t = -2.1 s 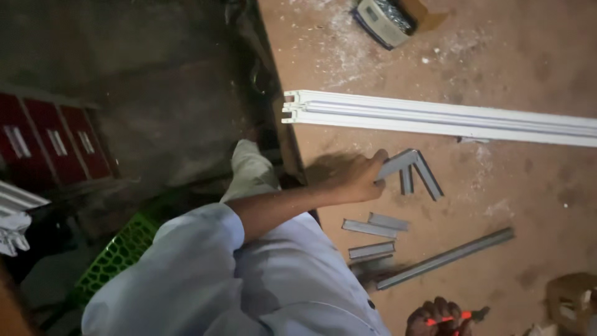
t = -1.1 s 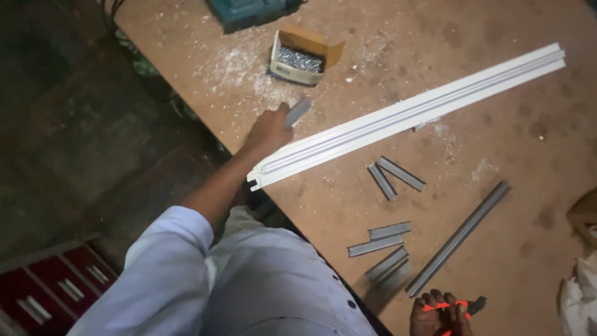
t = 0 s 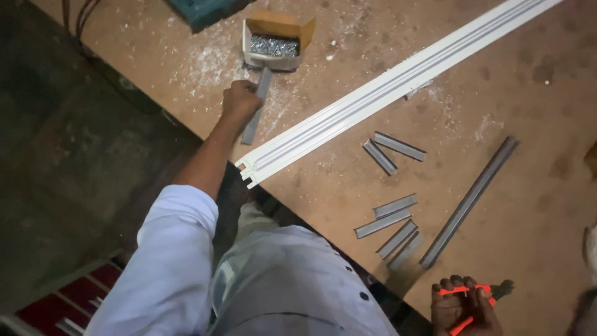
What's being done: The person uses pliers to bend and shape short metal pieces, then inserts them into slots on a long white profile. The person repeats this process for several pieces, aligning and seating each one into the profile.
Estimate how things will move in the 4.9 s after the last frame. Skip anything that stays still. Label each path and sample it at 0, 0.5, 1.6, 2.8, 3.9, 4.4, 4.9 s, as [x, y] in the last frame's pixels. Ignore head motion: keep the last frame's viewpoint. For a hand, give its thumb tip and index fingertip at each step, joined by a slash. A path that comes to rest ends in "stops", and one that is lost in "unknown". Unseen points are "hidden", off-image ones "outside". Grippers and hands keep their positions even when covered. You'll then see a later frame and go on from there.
orange-handled pliers: [488, 293] [479, 316] outside [421, 229] [425, 239] [450, 248] [416, 244]
medium-length gray metal channel: [257, 105] [270, 108] stops
short gray metal channel: [380, 157] [380, 157] [380, 164] [407, 187] [411, 200] [407, 192] [416, 201]
left hand: [262, 100]/[255, 86] [246, 102]/[231, 73] [374, 171]/[383, 163] [414, 196]/[420, 184] [409, 211]/[423, 190] [396, 201]/[408, 184] [408, 212]/[417, 191]
right hand: [482, 293]/[470, 289] [474, 310]/[462, 305] outside [417, 239]/[393, 253] [415, 251]/[405, 272] [438, 259]/[435, 285] [407, 257]/[389, 266]

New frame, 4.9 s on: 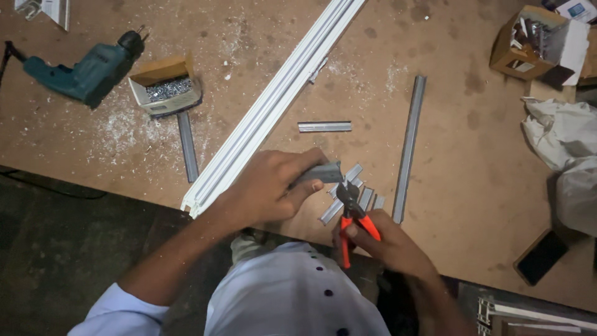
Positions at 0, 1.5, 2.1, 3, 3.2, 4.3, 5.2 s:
orange-handled pliers: [352, 211] [361, 220] [357, 220] [349, 208] [352, 208] [389, 199] [348, 217]
short gray metal channel: [318, 175] [315, 192] [317, 181] [317, 180] [318, 181] [310, 173] [326, 192]
left hand: [320, 187]/[321, 165] [315, 204]/[319, 186] [316, 196]/[319, 174] [317, 194]/[317, 175] [318, 196]/[317, 175] [303, 186]/[302, 174] [319, 201]/[330, 184]
right hand: [346, 227]/[340, 241] [360, 236]/[367, 255] [350, 234]/[341, 250] [345, 223]/[342, 245] [348, 223]/[349, 248] [374, 224]/[364, 233] [337, 241]/[335, 256]

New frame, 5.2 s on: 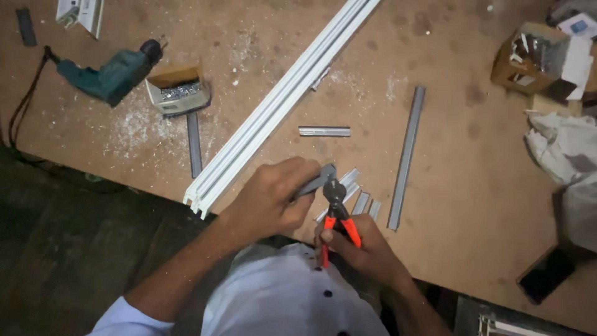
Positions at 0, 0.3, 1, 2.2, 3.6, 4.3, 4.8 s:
orange-handled pliers: [337, 212] [324, 198] [337, 204] [346, 205] [305, 202] [310, 198] [309, 187]
short gray metal channel: [313, 183] [298, 164] [297, 167] [288, 190] [222, 148] [234, 153] [246, 155]
left hand: [307, 192]/[317, 175] [285, 180]/[297, 161] [283, 184]/[287, 170] [270, 206]/[285, 186] [205, 128]/[212, 144] [218, 126]/[221, 141] [231, 126]/[235, 139]
right hand: [324, 233]/[323, 249] [316, 216]/[312, 235] [351, 230]/[357, 246] [352, 226]/[361, 256] [299, 215]/[304, 229] [314, 203]/[305, 184] [313, 198]/[310, 172]

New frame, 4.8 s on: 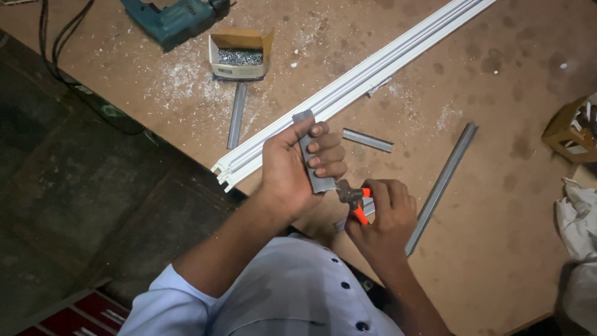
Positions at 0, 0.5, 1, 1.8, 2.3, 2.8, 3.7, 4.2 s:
orange-handled pliers: [357, 200] [362, 199] [369, 200] [371, 209] [365, 203] [366, 204] [371, 207] [405, 197]
short gray metal channel: [314, 152] [323, 151] [320, 146] [314, 151] [317, 159] [316, 162] [320, 164] [316, 153]
left hand: [308, 118]/[310, 133] [321, 118]/[323, 133] [317, 106]/[314, 129] [310, 109]/[310, 134] [316, 115]/[315, 142] [316, 118]/[314, 144] [322, 120]/[320, 146] [312, 108]/[310, 135]
right hand: [356, 211]/[365, 186] [360, 206]/[369, 193] [345, 211]/[361, 214] [359, 203]/[373, 196] [360, 209]/[370, 189] [360, 211]/[371, 191] [367, 210]/[380, 195] [368, 205]/[390, 209]

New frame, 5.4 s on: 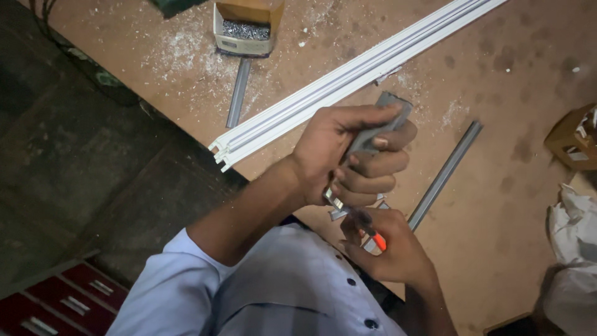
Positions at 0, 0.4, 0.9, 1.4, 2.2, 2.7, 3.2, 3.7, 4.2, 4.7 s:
orange-handled pliers: [370, 232] [367, 239] [367, 240] [367, 240] [438, 307] [445, 291] [413, 301] [441, 233] [372, 174] [390, 147]
short gray metal channel: [368, 147] [369, 154] [371, 156] [368, 153] [508, 182] [489, 194] stops
short gray metal channel: [374, 130] [374, 130] [374, 130] [374, 130] [374, 130] [377, 133] [373, 140] [342, 148] [321, 144] [326, 150]
left hand: [390, 102]/[368, 142] [396, 112]/[373, 152] [400, 114]/[377, 153] [397, 112]/[374, 152] [559, 167]/[530, 135] [349, 139]/[358, 117] [365, 146]/[373, 130] [343, 143]/[350, 143] [325, 130]/[336, 135] [336, 136]/[350, 141]
right hand: [345, 246]/[350, 235] [338, 252]/[340, 236] [339, 252]/[344, 239] [349, 250]/[358, 250] [383, 288]/[409, 311] [397, 285]/[418, 303] [372, 294]/[381, 294] [395, 245]/[404, 237] [355, 177]/[350, 176] [391, 153]/[388, 134]

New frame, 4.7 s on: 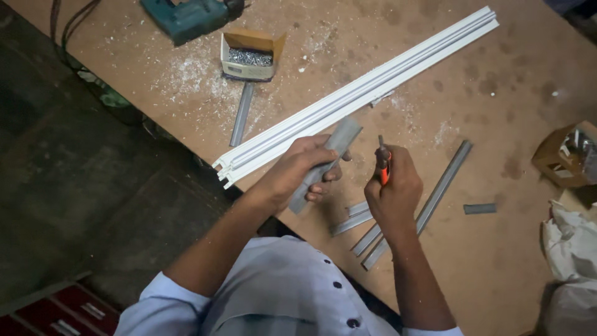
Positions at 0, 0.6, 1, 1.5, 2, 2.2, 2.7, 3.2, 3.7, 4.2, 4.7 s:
orange-handled pliers: [383, 163] [367, 151] [385, 141] [357, 185] [365, 204] [392, 226] [436, 293] [432, 304] [436, 313] [433, 308] [417, 273]
short gray metal channel: [325, 164] [317, 168] [312, 161] [291, 130] [232, 117] [219, 112] [234, 118] stops
short gray metal channel: [358, 208] [358, 208] [358, 208] [358, 208] [358, 208] [358, 208] [358, 208] [371, 206] [356, 200] stops
left hand: [334, 152]/[346, 157] [329, 156]/[341, 162] [316, 140]/[331, 144] [288, 109]/[294, 108] [244, 106]/[241, 101] [232, 107]/[221, 99] [284, 140]/[290, 128] [366, 216]/[367, 196] [355, 210]/[351, 192] [350, 195]/[348, 191] [353, 206]/[361, 202]
right hand: [384, 169]/[382, 151] [365, 155]/[369, 143] [358, 152]/[365, 153] [336, 193]/[329, 197] [350, 209]/[342, 211] [378, 225]/[368, 233] [429, 285]/[414, 282] [424, 296]/[406, 290] [429, 302]/[413, 298] [420, 297]/[407, 293] [406, 265]/[398, 263]

